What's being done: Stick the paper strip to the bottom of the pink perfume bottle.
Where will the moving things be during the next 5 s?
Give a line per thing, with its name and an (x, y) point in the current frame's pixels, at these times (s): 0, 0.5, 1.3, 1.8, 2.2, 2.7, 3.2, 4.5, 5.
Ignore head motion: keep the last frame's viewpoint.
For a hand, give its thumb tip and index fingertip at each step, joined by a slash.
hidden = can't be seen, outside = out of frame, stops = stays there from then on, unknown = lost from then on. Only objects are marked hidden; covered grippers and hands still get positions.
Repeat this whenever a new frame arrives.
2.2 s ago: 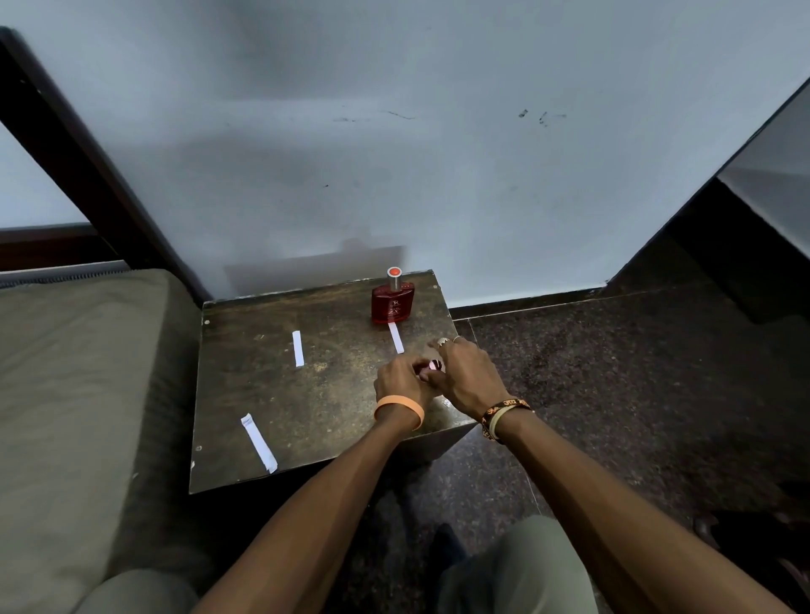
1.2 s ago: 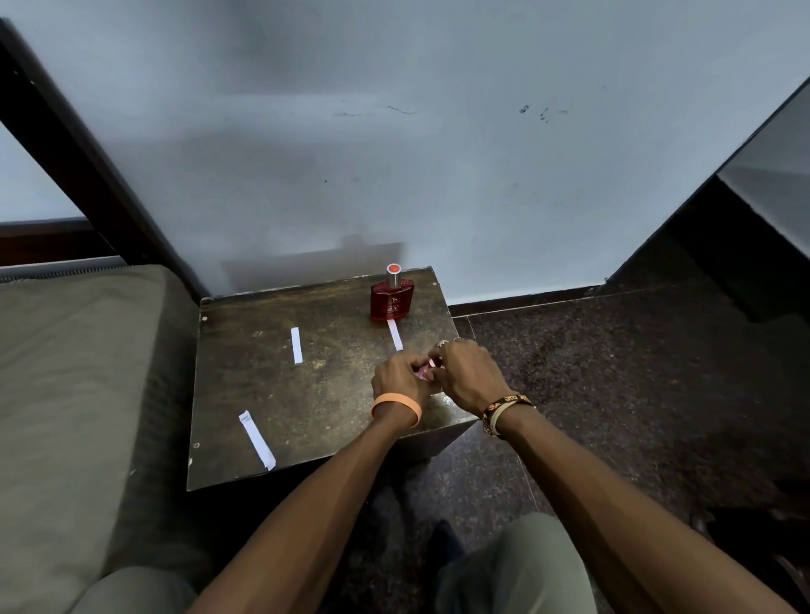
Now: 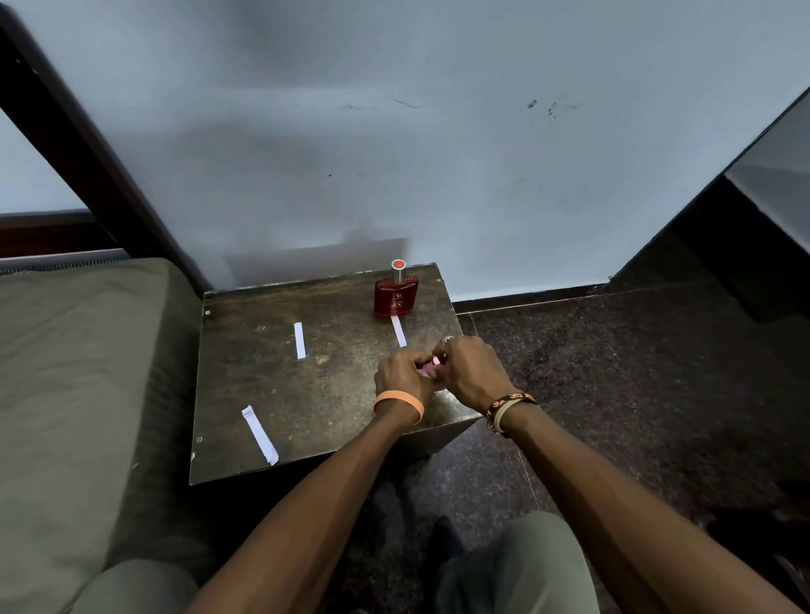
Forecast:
left hand: (442, 370)/(439, 363) (443, 374)/(441, 362) (435, 373)/(440, 362) (441, 372)/(439, 362) (440, 372)/(440, 360) (441, 373)/(438, 360) (440, 370)/(439, 360) (424, 379)/(427, 356) (415, 390)/(426, 358)

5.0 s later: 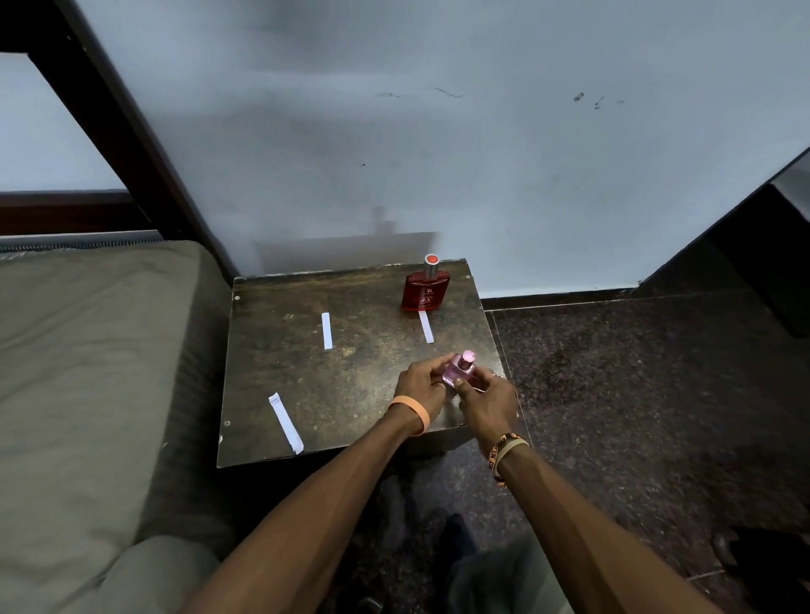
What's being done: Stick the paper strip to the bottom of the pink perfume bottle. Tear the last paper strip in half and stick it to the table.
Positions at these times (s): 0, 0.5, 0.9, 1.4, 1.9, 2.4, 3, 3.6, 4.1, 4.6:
pink perfume bottle: (458, 370) (391, 333) (332, 308) (321, 296) stops
white paper strip: (286, 423) (286, 423) (286, 423) (286, 423) (286, 423) (286, 423) (286, 423) (286, 423) (285, 422) (297, 410)
left hand: (443, 388)/(455, 356) (379, 358)/(382, 318) (323, 334)/(320, 299) (311, 321)/(309, 289) (314, 323)/(310, 291) (312, 328)/(305, 291) (268, 373)/(271, 367) (277, 405)/(273, 398) (286, 412)/(270, 404) (287, 405)/(276, 387)
right hand: (448, 377)/(458, 366) (392, 344)/(394, 324) (334, 319)/(335, 301) (324, 307)/(321, 291) (325, 307)/(321, 291) (328, 310)/(324, 290) (294, 368)/(294, 365) (289, 405)/(280, 399) (282, 404)/(281, 408) (300, 394)/(290, 392)

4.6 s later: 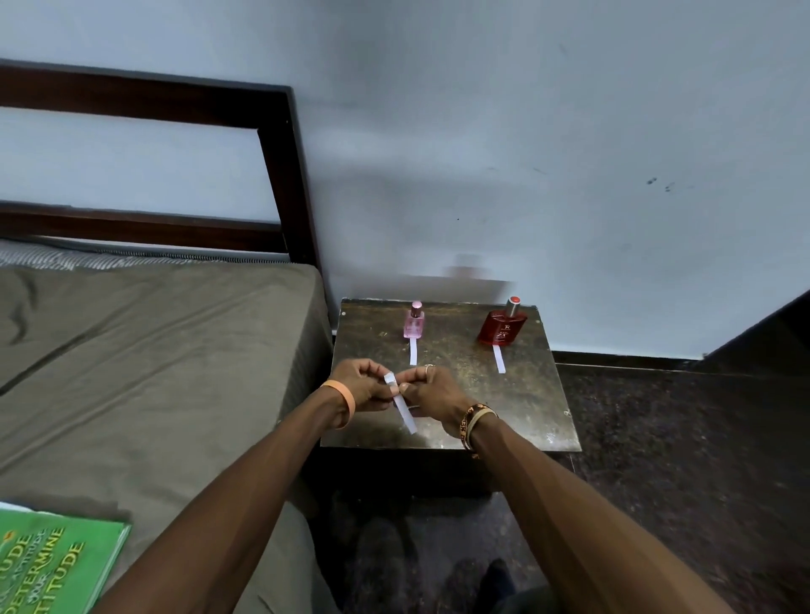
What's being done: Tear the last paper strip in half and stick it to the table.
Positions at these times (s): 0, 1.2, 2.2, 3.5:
white paper strip: (401, 403) (530, 377) (578, 415) (553, 420)
left hand: (396, 396)/(389, 380) (521, 354)/(511, 341) (574, 398)/(575, 394) (551, 402)/(554, 400)
right hand: (404, 391)/(395, 388) (537, 397)/(537, 385) (589, 432)/(598, 421) (554, 429)/(561, 424)

